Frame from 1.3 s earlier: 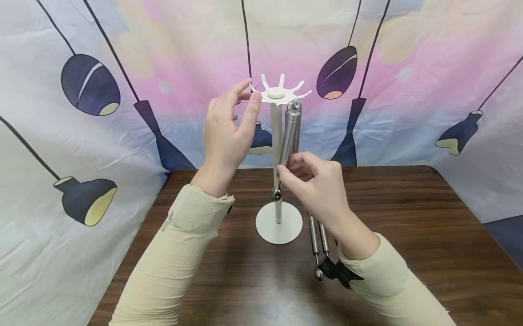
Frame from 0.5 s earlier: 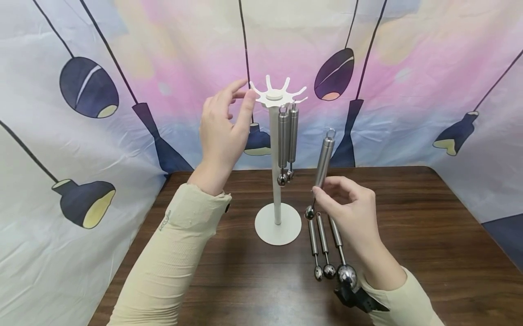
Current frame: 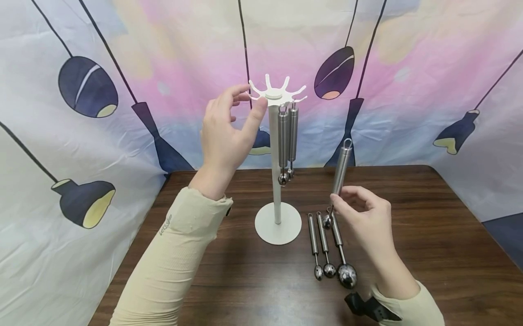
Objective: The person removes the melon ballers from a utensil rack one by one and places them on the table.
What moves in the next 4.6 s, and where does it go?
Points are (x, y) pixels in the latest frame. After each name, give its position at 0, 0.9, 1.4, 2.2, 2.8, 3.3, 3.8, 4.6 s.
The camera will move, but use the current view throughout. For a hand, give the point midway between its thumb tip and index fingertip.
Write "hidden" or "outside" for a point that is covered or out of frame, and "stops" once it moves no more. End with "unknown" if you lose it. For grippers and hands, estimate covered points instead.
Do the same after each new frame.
steel melon baller with small oval scoop: (339, 182) (350, 205) (353, 217) (353, 230) (353, 236) (352, 238) stops
right hand: (329, 196) (345, 212) (348, 221) (349, 234) (348, 240) (349, 242) (349, 235) (334, 207)

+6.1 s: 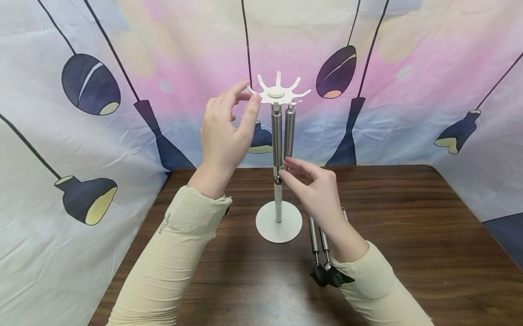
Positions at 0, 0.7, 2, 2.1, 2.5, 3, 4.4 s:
steel melon baller with small scoop: (288, 143) (290, 143) (326, 173) (331, 176) (346, 185) (352, 188) (364, 218)
right hand: (275, 165) (269, 164) (315, 190) (319, 192) (334, 201) (341, 205) (359, 226)

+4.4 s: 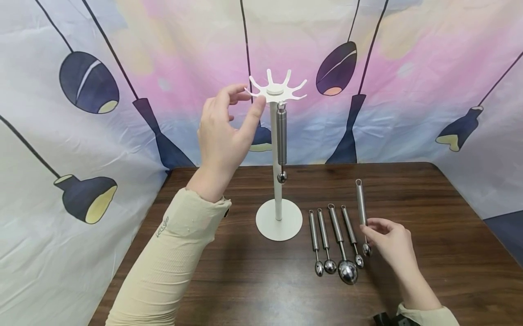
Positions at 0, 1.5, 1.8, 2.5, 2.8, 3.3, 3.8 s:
steel melon baller with small scoop: (363, 216) (362, 233) stops
left hand: (247, 93) (244, 89) (244, 90) (242, 88) (242, 86) stops
right hand: (359, 224) (359, 239) (360, 237) (341, 209) (328, 202) (309, 191) (289, 173)

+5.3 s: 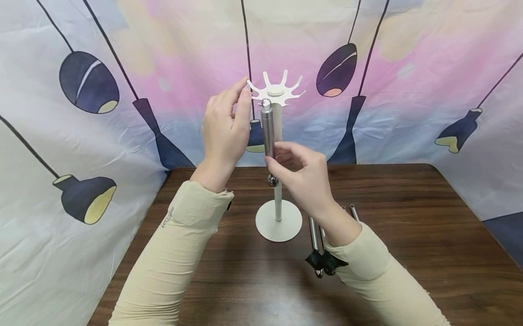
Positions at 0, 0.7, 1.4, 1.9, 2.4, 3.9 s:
steel melon baller with small scoop: (269, 143) (315, 150) (360, 173) (369, 197) (376, 215) (377, 237)
left hand: (241, 82) (233, 99) (228, 136) (234, 164) (240, 184) (241, 211)
right hand: (262, 154) (306, 163) (352, 182) (363, 204) (370, 218) (372, 234)

